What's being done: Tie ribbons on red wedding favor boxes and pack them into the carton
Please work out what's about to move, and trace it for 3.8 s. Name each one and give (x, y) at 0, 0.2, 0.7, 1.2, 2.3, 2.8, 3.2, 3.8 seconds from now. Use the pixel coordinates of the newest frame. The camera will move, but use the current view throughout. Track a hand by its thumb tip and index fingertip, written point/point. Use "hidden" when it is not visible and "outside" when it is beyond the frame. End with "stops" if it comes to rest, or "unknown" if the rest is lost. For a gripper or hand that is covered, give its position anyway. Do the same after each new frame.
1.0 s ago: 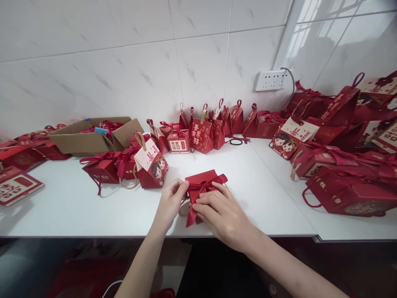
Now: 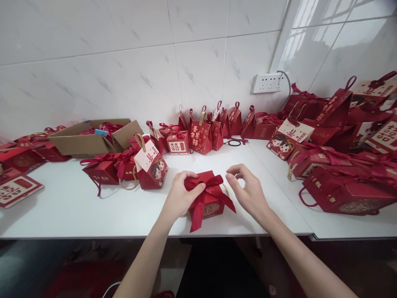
left hand: (202, 184)/(197, 179) (189, 179)/(184, 179) (186, 182)/(183, 197) (189, 182)/(185, 196) (203, 185)/(203, 186) (204, 184)/(201, 186) (186, 175)/(183, 182) (185, 181)/(183, 195)
right hand: (226, 179)/(225, 181) (216, 176)/(220, 184) (218, 177)/(224, 188) (211, 200)/(204, 186) (203, 214)/(197, 217) (205, 220)/(198, 226) (220, 169)/(226, 182) (216, 173)/(222, 185)

